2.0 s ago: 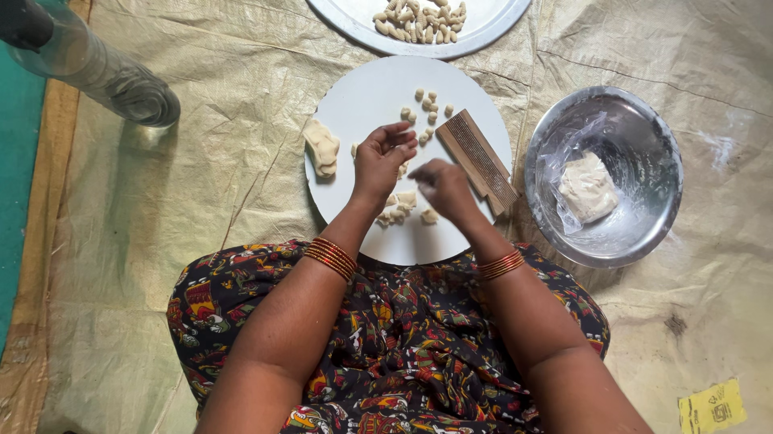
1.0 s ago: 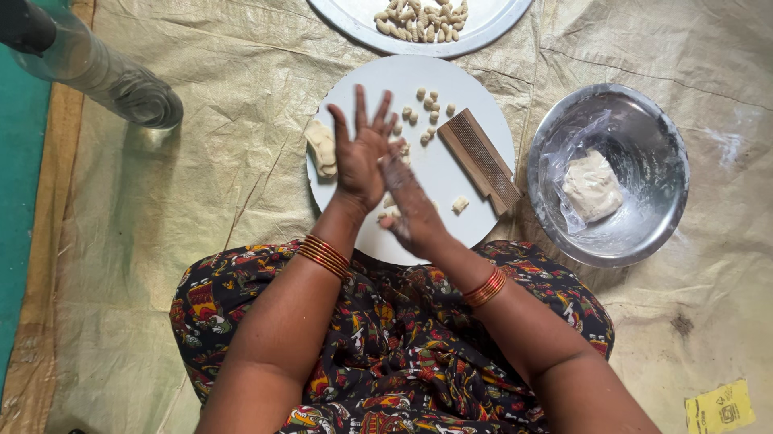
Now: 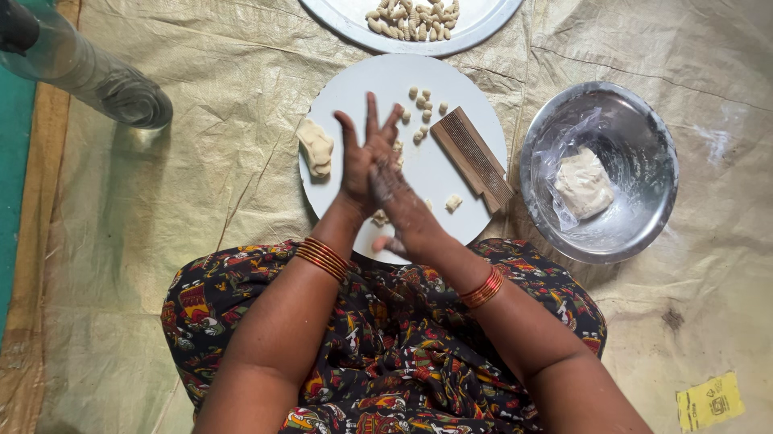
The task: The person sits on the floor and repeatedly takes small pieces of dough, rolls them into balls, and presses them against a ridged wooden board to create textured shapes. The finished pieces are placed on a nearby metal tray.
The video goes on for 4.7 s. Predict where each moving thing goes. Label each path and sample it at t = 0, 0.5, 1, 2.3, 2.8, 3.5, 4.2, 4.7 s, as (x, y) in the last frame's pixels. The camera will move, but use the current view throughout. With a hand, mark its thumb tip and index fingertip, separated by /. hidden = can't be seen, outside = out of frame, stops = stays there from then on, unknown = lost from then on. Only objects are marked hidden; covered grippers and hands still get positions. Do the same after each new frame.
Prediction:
small dough ball: (375, 163) (373, 164) (406, 166) hidden hidden hidden hidden hidden
small dough piece: hidden hidden hidden (444, 174) (450, 150) (428, 150) (433, 151) (425, 152)
left hand: (328, 114)/(373, 85) (306, 116)/(355, 79) (325, 117)/(361, 101) (337, 115)/(364, 112) (354, 118)/(385, 118) (428, 159)/(428, 139) (428, 154)/(430, 155) (416, 140)/(426, 158)
right hand: (378, 239)/(377, 165) (378, 241)/(376, 165) (409, 176)/(409, 168) (449, 184)/(438, 178) (444, 159)/(435, 136) (436, 154)/(433, 143) (437, 153)/(438, 148) (427, 156)/(431, 147)

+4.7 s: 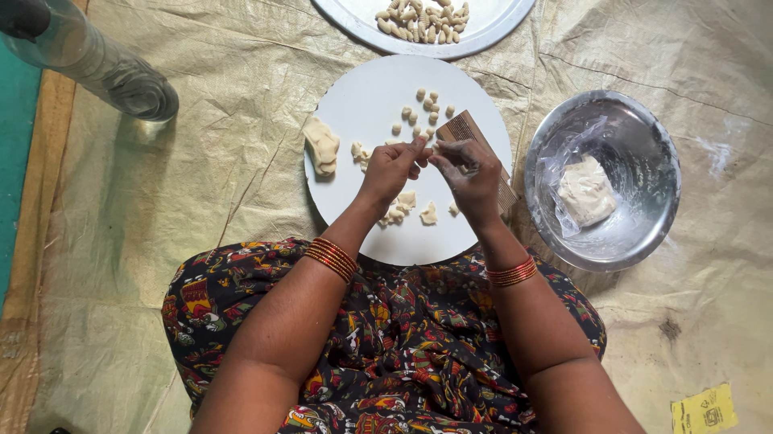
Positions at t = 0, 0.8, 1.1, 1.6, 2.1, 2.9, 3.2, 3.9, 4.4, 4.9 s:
small dough piece: (431, 152) (429, 154) (436, 160) (430, 159) (433, 154) (444, 153) (429, 149) (430, 157) (416, 159) (401, 161)
left hand: (423, 140)/(432, 159) (425, 148)/(428, 147) (431, 157)/(440, 152) (434, 161)/(440, 145) (431, 152)/(435, 146) (435, 158)/(439, 146) (425, 150)/(431, 138) (425, 156)/(423, 117) (346, 110)/(384, 88) (328, 108)/(371, 84)
right hand: (433, 157)/(438, 148) (429, 160)/(431, 153) (435, 159)/(445, 156) (438, 157)/(436, 153) (437, 159)/(439, 155) (429, 175)/(433, 171) (411, 211)/(405, 209) (434, 160)/(433, 148) (390, 227)/(396, 153) (391, 238)/(384, 163)

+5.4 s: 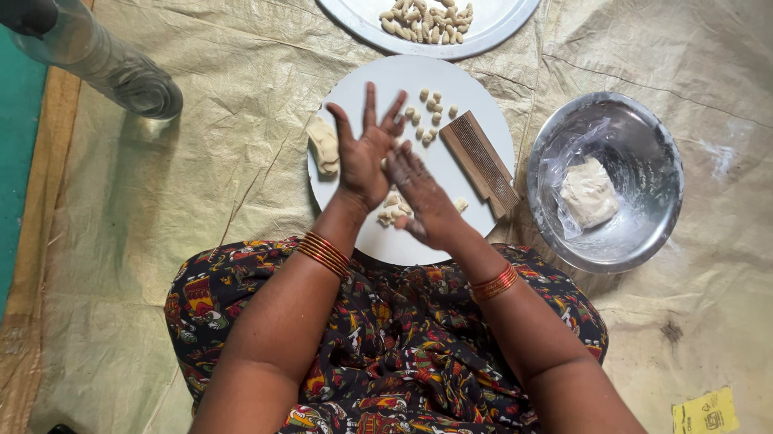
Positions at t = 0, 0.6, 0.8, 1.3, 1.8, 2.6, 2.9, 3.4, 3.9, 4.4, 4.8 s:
ridged wooden comb board: (481, 163) (481, 163) (481, 163) (481, 163) (467, 143) (470, 147) (478, 146) stops
small dough piece: (385, 163) (397, 160) (405, 176) (434, 156) hidden hidden hidden hidden hidden hidden hidden
round dough ball: hidden hidden hidden hidden hidden hidden (462, 130) (470, 117) (454, 111) stops
left hand: (325, 111)/(369, 85) (341, 104)/(422, 97) (364, 119)/(419, 113) (369, 122)/(391, 122) (362, 116)/(387, 119) (365, 116)/(391, 121) (365, 115)/(391, 121) (366, 115)/(391, 120) (367, 113)/(392, 119) (361, 111)/(385, 113) (412, 136)/(416, 135)
right hand: (394, 225)/(386, 158) (430, 170)/(426, 148) (408, 186)/(407, 171) (448, 156)/(445, 145) (461, 177)/(464, 165) (462, 192)/(465, 186) (470, 149)/(464, 145) (469, 154)/(479, 114) (430, 149)/(433, 124) (432, 187)/(429, 179) (432, 186)/(434, 179)

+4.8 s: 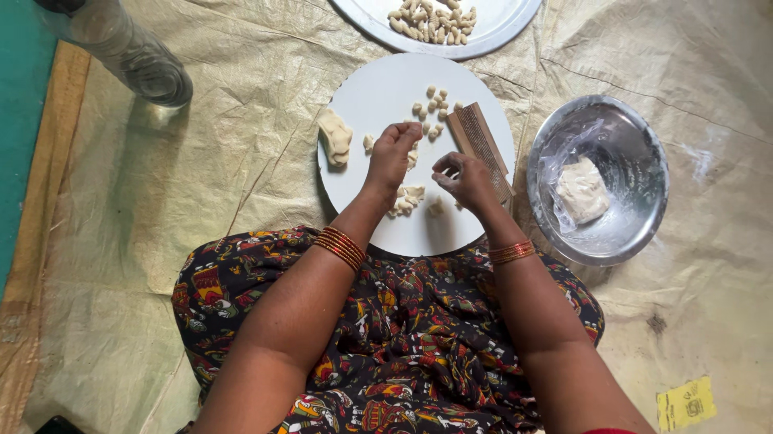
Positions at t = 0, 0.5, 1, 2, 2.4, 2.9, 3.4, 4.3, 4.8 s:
small dough piece: (417, 190) (424, 172) (438, 155) (437, 151) stops
left hand: (417, 125)/(420, 125) (422, 129)/(425, 129) (440, 158)/(439, 157) (430, 146)/(434, 142) (438, 153)/(442, 140) (437, 149)/(436, 133) (441, 156)/(446, 144) (439, 149)/(440, 144) (440, 149)/(438, 148)
right hand: (434, 177)/(436, 170) (427, 172)/(430, 164) (446, 163)/(444, 149) (442, 160)/(443, 144) (444, 159)/(443, 138) (435, 163)/(441, 140) (447, 159)/(450, 154) (445, 153)/(444, 144) (443, 154)/(445, 147)

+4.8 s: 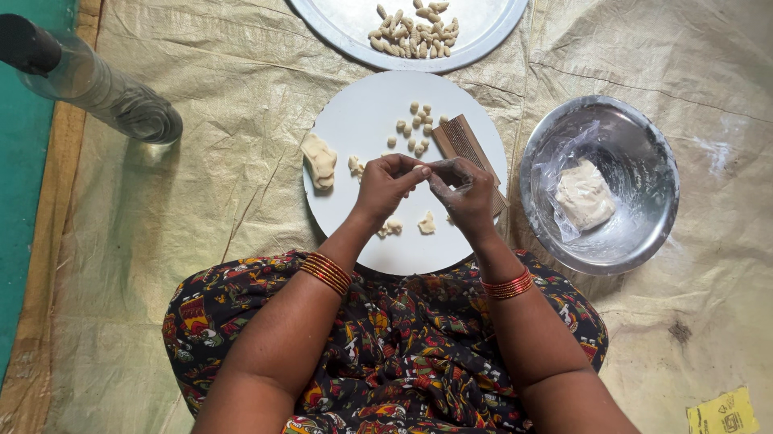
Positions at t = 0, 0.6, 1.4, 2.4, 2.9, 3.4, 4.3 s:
small dough piece: (425, 170) (448, 163) (430, 165) (434, 169) hidden hidden hidden
left hand: (426, 171)/(425, 169) (400, 149)/(412, 152) (425, 172)/(425, 159) (416, 165)/(416, 167) (339, 139)/(389, 121) (338, 136)/(386, 119) (360, 129)/(409, 121)
right hand: (428, 176)/(430, 168) (448, 167)/(454, 153) (434, 172)/(429, 157) (440, 172)/(439, 162) (378, 229)/(394, 162) (386, 245)/(380, 175) (417, 184)/(415, 176)

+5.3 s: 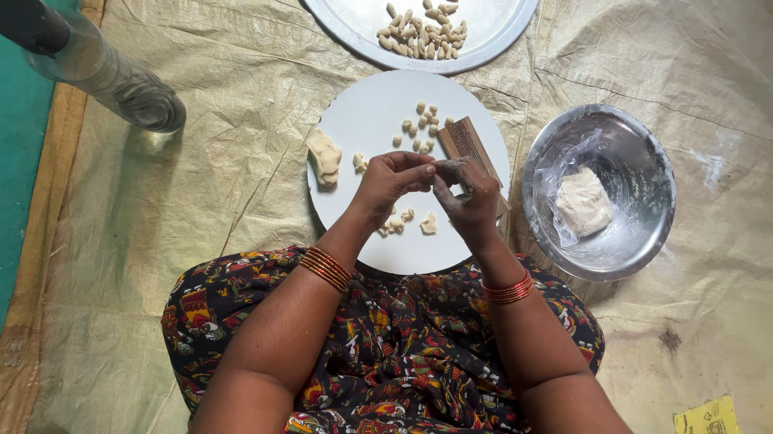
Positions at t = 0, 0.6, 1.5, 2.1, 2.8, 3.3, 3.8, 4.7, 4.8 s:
small dough piece: (432, 168) (442, 176) (436, 169) (426, 160) (413, 179) hidden hidden hidden hidden
small dough piece: hidden hidden hidden hidden hidden hidden (421, 178) (430, 173) (447, 160)
left hand: (431, 169)/(433, 162) (434, 182)/(440, 169) (431, 171)/(435, 164) (423, 157)/(428, 148) (409, 179)/(413, 159) (400, 155)/(384, 132) (413, 172)/(416, 162) (429, 173)/(427, 176) (431, 179)/(433, 181)
right hand: (433, 176)/(435, 168) (451, 166)/(450, 163) (436, 179)/(439, 170) (423, 197)/(421, 191) (414, 190)/(415, 177) (430, 182)/(428, 172) (421, 181)/(423, 174) (436, 167)/(437, 165) (446, 159)/(445, 153)

